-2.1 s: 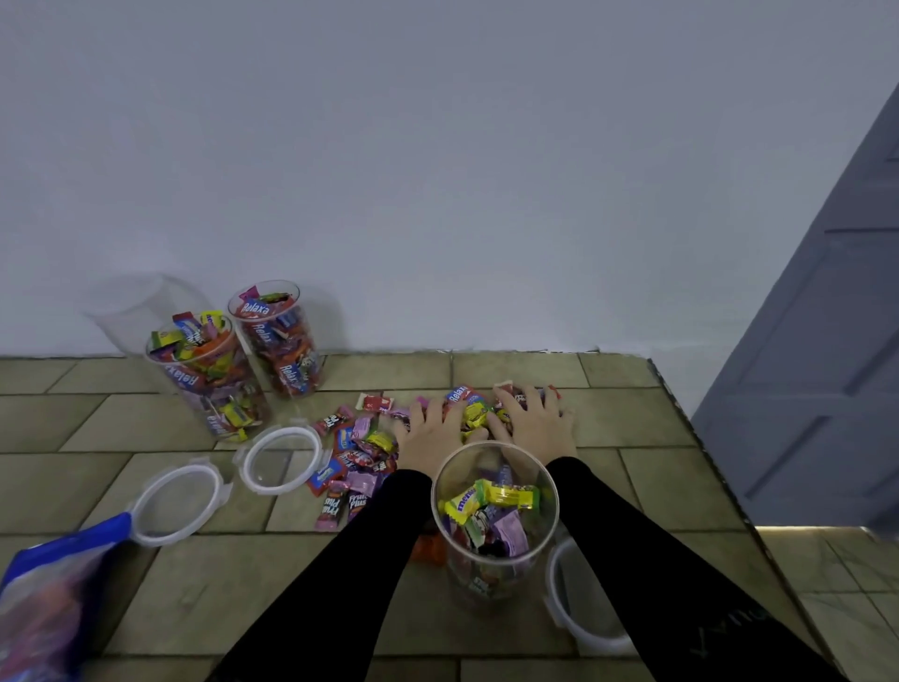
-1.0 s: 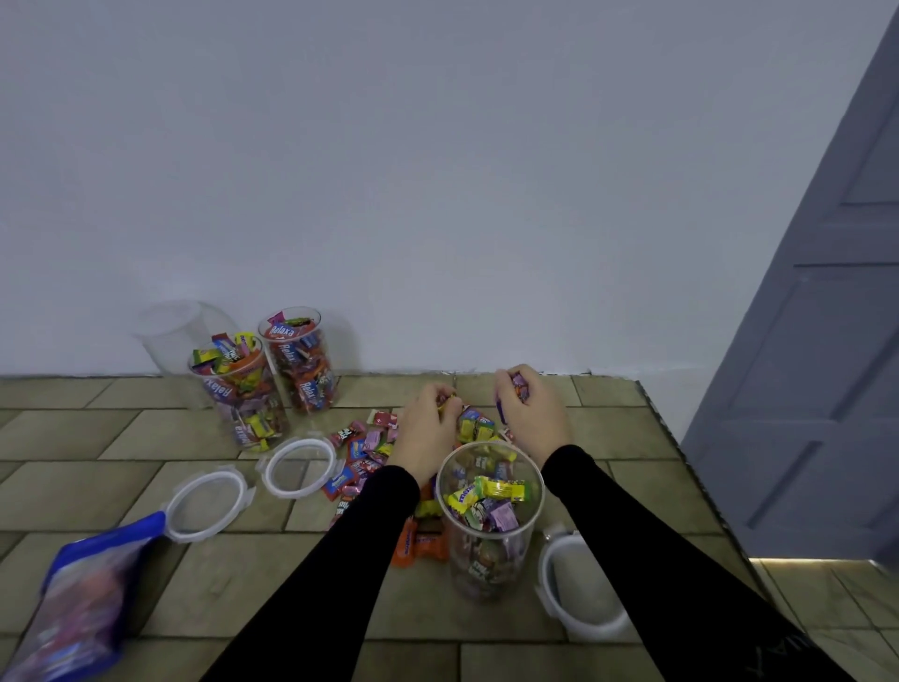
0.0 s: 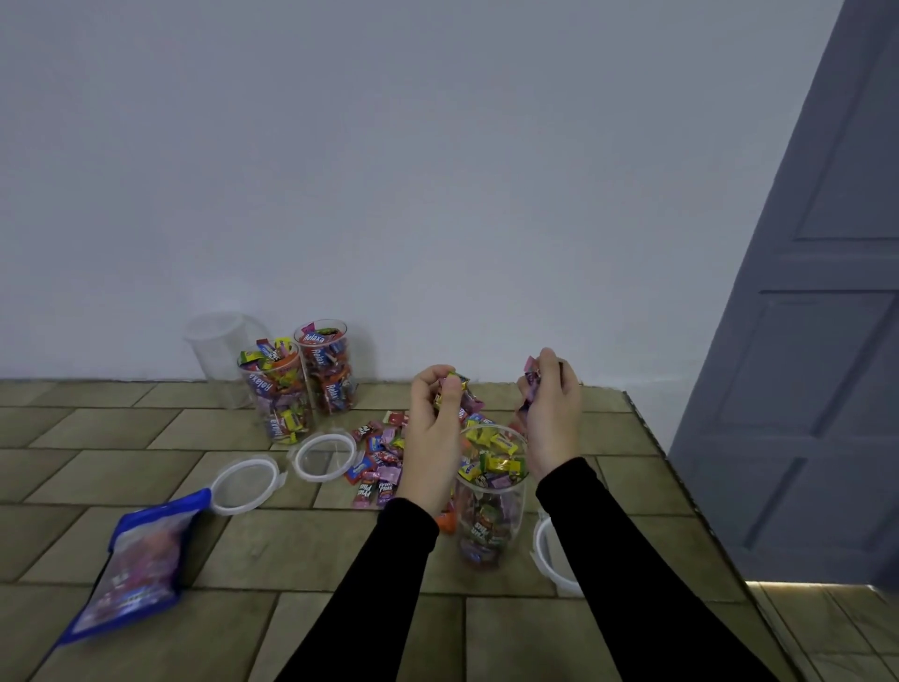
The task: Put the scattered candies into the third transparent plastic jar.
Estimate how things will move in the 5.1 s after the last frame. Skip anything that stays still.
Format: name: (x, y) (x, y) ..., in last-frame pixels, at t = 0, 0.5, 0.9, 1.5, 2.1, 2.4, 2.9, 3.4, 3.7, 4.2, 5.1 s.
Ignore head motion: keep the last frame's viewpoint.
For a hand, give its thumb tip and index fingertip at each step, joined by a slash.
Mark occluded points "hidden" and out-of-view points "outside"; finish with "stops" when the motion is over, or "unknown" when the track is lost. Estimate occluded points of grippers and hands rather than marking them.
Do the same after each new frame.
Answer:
handful of wrapped candies: (451, 394) (458, 401) (465, 406) (467, 409) hidden hidden hidden hidden hidden hidden hidden
handful of wrapped candies: (532, 380) (519, 384) (517, 383) (517, 384) (516, 384) (513, 383) (495, 409) (487, 456) hidden hidden hidden
left hand: (453, 376)/(460, 371) (460, 376)/(470, 379) (467, 381)/(480, 402) (475, 418)/(479, 392) (429, 399)/(499, 424) (438, 405)/(510, 437) (436, 404)/(492, 426) (438, 410)/(492, 433) (446, 403)/(488, 427) (438, 411)/(498, 439) (458, 467)/(446, 427)
right hand: (543, 351)/(527, 372) (529, 354)/(511, 377) (526, 355)/(510, 379) (526, 355)/(510, 378) (507, 362)/(514, 372) (491, 378)/(505, 372) (496, 385)/(479, 402) (481, 393)/(468, 403) (486, 472)/(469, 447) (480, 476)/(471, 457) (459, 439)/(457, 414)

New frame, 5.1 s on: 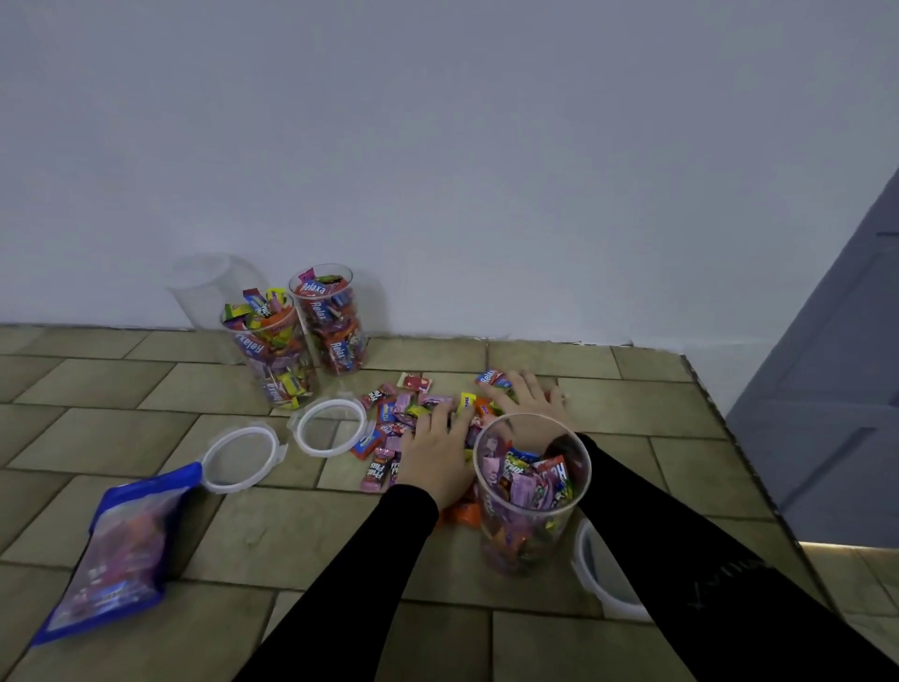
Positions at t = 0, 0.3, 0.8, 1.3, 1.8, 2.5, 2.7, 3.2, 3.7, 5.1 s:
handful of wrapped candies: (438, 412) (437, 408) (437, 407) (457, 353) (469, 329) (474, 372) (477, 374) (488, 417) (522, 453) hidden
handful of wrapped candies: (497, 384) (496, 389) (504, 393) (514, 357) (583, 307) (578, 355) (578, 356) (574, 360) (577, 358) (549, 387)
left hand: (483, 445)/(468, 397) (480, 430)/(463, 400) (456, 413)/(456, 404) (467, 353)/(468, 357) (487, 321)/(497, 324) (500, 359)/(509, 378) (507, 364)/(514, 382) (545, 403)/(533, 391) (451, 380)/(500, 371) (468, 398)/(522, 418)
right hand: (483, 410)/(481, 380) (483, 395)/(486, 389) (487, 380)/(498, 391) (506, 317)/(509, 354) (628, 233)/(577, 268) (623, 292)/(575, 322) (625, 294)/(575, 324) (623, 296)/(575, 327) (626, 295)/(577, 326) (549, 330)/(539, 373)

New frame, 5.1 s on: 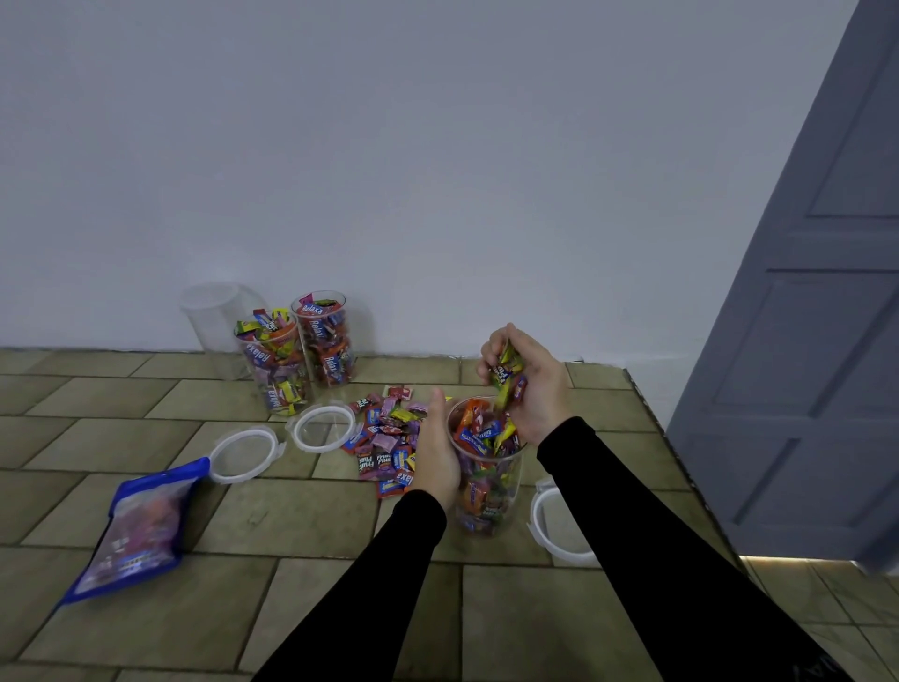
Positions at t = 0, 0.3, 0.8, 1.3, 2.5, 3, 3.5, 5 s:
handful of wrapped candies: (506, 377) (499, 389) (484, 425) hidden hidden hidden hidden hidden
handful of wrapped candies: hidden hidden hidden hidden (424, 420) (427, 418) (431, 416) (463, 393)
red and blue wrapped candies: hidden hidden hidden hidden hidden hidden (482, 386) (499, 337)
left hand: (442, 383)/(488, 407) (443, 384)/(487, 406) (442, 381)/(482, 401) (436, 388)/(484, 407) (453, 466)/(456, 428) unknown
right hand: (500, 326)/(493, 356) (479, 356)/(481, 372) (472, 347)/(463, 385) (483, 435)/(466, 399) (511, 448)/(508, 419) unknown

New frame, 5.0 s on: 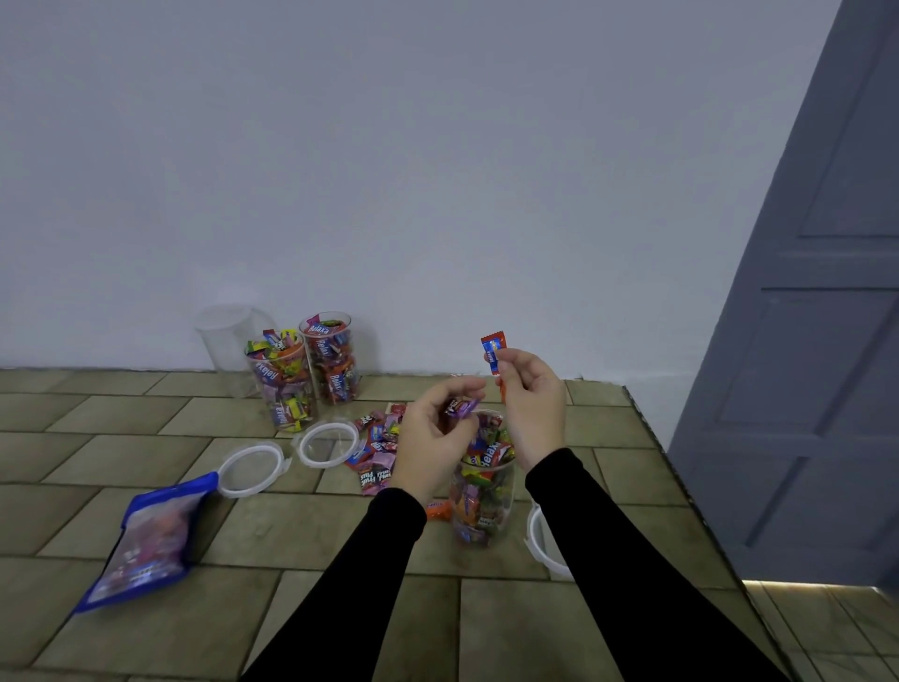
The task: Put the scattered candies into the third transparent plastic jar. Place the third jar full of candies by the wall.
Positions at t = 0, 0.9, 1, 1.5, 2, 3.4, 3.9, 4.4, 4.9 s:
clear plastic jar with candies: (482, 482) (479, 477) (481, 476) (476, 470) (473, 474) (443, 466) (240, 411) (146, 357) (204, 364)
round white-rimmed jar lid: (555, 540) (555, 540) (555, 540) (555, 540) (555, 540) (523, 501) (313, 452) (227, 468) (251, 463)
handful of wrapped candies: (459, 408) (476, 437) (476, 437) hidden hidden hidden hidden hidden hidden
red and blue wrapped candies: (494, 354) (489, 356) (488, 354) (467, 394) (466, 435) (442, 430) (233, 372) (140, 330) (204, 341)
left hand: (473, 418)/(485, 383) (502, 477)/(483, 400) (507, 485)/(485, 408) (505, 472)/(487, 420) (496, 468)/(481, 417) (478, 469)/(435, 417) (270, 399)/(226, 362) (175, 351)/(133, 318) (222, 360)/(200, 335)
right hand: (504, 364)/(495, 353) (498, 366)/(491, 357) (498, 365)/(491, 357) (477, 393)/(469, 377) (480, 446)/(469, 439) (553, 468)/(543, 465) (349, 427)/(346, 437) (225, 425)/(220, 442) (203, 433)/(201, 448)

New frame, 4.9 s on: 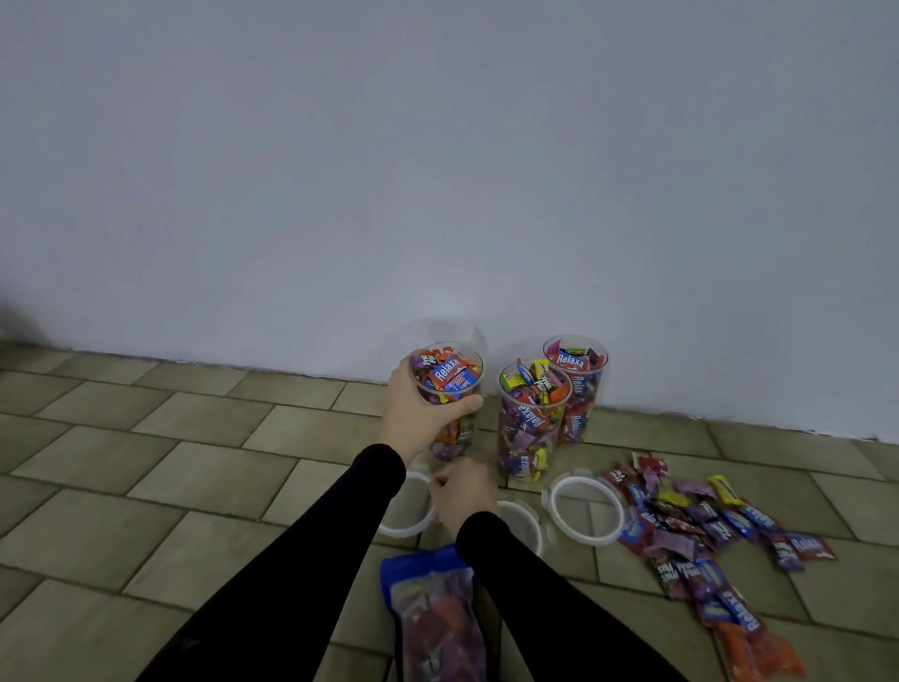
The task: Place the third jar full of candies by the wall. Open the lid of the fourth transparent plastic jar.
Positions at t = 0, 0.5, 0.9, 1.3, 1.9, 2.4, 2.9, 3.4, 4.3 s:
empty clear plastic jar: (449, 336) (449, 336) (449, 336) (442, 356) (420, 335) (518, 360) (743, 501) outside outside
round white-rimmed jar lid: (445, 328) (445, 328) (445, 328) (442, 336) (422, 298) (517, 278) (773, 421) outside outside
left hand: (482, 401)/(435, 361) (470, 429)/(447, 378) (412, 417)/(405, 389) (428, 383)/(415, 349) (410, 340)/(386, 301) (506, 348)/(480, 305) (788, 500)/(704, 429) outside/(888, 552) outside/(892, 563)
right hand: (434, 479)/(436, 498) (452, 456)/(459, 467) (459, 364)/(459, 359) (463, 339)/(467, 328) (448, 307)/(452, 281) (561, 271)/(558, 265) (817, 407)/(826, 422) outside outside

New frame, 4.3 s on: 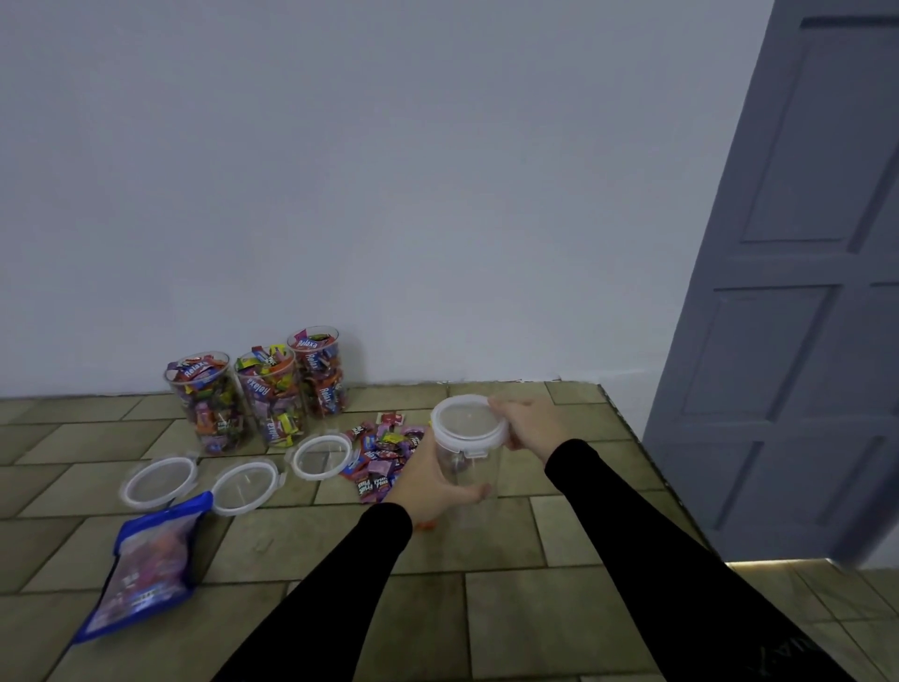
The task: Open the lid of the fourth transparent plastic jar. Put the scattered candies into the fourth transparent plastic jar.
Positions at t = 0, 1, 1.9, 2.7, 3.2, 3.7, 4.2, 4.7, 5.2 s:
round white-rimmed jar lid: (469, 420) (463, 433) (459, 430) (533, 403) (538, 505) (532, 520) stops
bunch of wrapped candies: (385, 453) (385, 453) (385, 453) (385, 453) (385, 453) (385, 453) (385, 453) (402, 435) (398, 431)
left hand: (484, 495)/(468, 437) (473, 498)/(467, 446) (473, 505)/(464, 458) (487, 508)/(455, 448) (495, 514)/(457, 455) (457, 532)/(447, 463) (434, 492)/(410, 456) (427, 453)/(401, 422) (405, 429)/(390, 430)
right hand: (487, 397)/(499, 424) (428, 372)/(442, 382) (465, 462)/(468, 449) (554, 380)/(536, 387) (567, 480)/(567, 499) (536, 459)/(533, 450) (486, 457)/(491, 447) (426, 454)/(412, 418) (410, 445)/(404, 422)

